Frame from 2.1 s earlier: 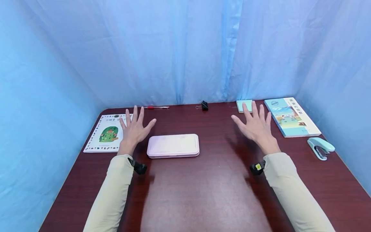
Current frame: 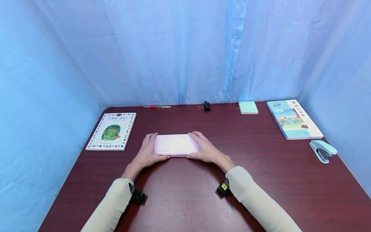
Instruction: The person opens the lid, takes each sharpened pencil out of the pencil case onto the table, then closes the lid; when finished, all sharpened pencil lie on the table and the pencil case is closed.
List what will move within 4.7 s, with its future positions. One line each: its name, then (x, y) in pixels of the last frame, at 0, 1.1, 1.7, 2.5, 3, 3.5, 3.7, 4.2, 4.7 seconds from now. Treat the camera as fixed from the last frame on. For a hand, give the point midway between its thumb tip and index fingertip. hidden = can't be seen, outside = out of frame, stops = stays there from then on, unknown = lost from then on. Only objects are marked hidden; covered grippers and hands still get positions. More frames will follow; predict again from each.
pink pencil case: (176, 145) (177, 145) (175, 145) (176, 137) stops
pink pencil: hidden hidden hidden (174, 145) (174, 144) (174, 143) (173, 143) (175, 140) (208, 135)
right hand: (191, 143) (191, 143) (191, 141) (202, 118) (188, 138) (187, 142) (187, 143) (189, 141) (219, 135)

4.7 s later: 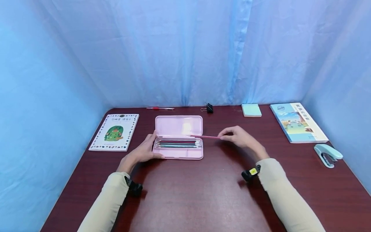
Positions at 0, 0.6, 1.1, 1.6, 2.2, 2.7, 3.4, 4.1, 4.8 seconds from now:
pink pencil: (211, 137) (235, 132) stops
black pencil: hidden hidden hidden hidden hidden (179, 146) (216, 137) (236, 137) (237, 137)
right hand: (222, 137) (246, 132) (246, 132) (234, 126) (193, 145) (194, 146) (229, 136) (252, 137) (245, 133)

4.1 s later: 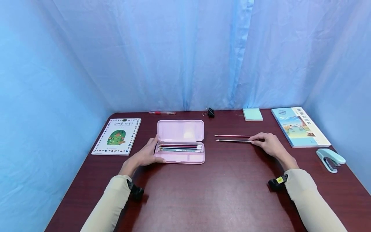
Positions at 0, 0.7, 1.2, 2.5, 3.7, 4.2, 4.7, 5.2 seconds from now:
light green pencil: (179, 150) (179, 150) (179, 150) (188, 145) (240, 147) stops
right hand: (253, 141) (246, 137) (204, 145) (204, 146) (251, 146) (248, 143) (207, 141) (191, 148)

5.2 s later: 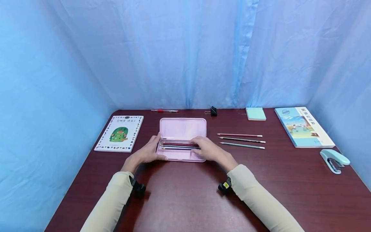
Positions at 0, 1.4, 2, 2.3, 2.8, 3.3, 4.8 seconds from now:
red pencil: (181, 144) (198, 142) (237, 149) (244, 153) (246, 152) (242, 154) (242, 154)
right hand: (193, 146) (212, 143) (250, 150) (257, 153) (259, 152) (243, 145) (195, 149)

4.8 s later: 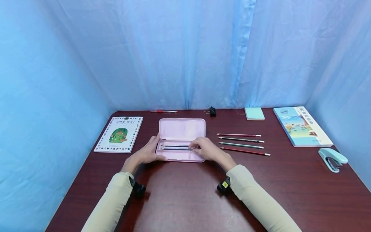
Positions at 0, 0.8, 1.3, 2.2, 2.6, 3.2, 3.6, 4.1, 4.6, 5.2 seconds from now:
blue pencil: (181, 146) (218, 147) (241, 154) (246, 158) (242, 160) stops
dark blue pencil: hidden hidden hidden hidden hidden (181, 147) (181, 149) (181, 149) (182, 149) (219, 147)
right hand: (195, 149) (231, 146) (255, 155) (256, 154) (225, 144) (192, 147) (192, 148) (192, 150) (192, 147) (228, 146)

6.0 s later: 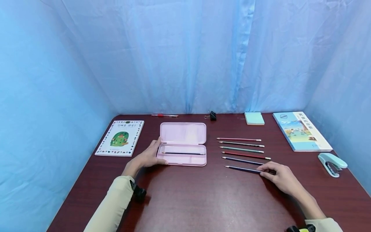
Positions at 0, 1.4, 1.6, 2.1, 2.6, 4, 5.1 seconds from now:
dark blue pencil: (183, 153) (183, 153) (183, 153) (182, 153) (182, 153) (231, 159) (251, 178)
right hand: (261, 170) (197, 151) (194, 151) (194, 151) (194, 152) (241, 159) (261, 178)

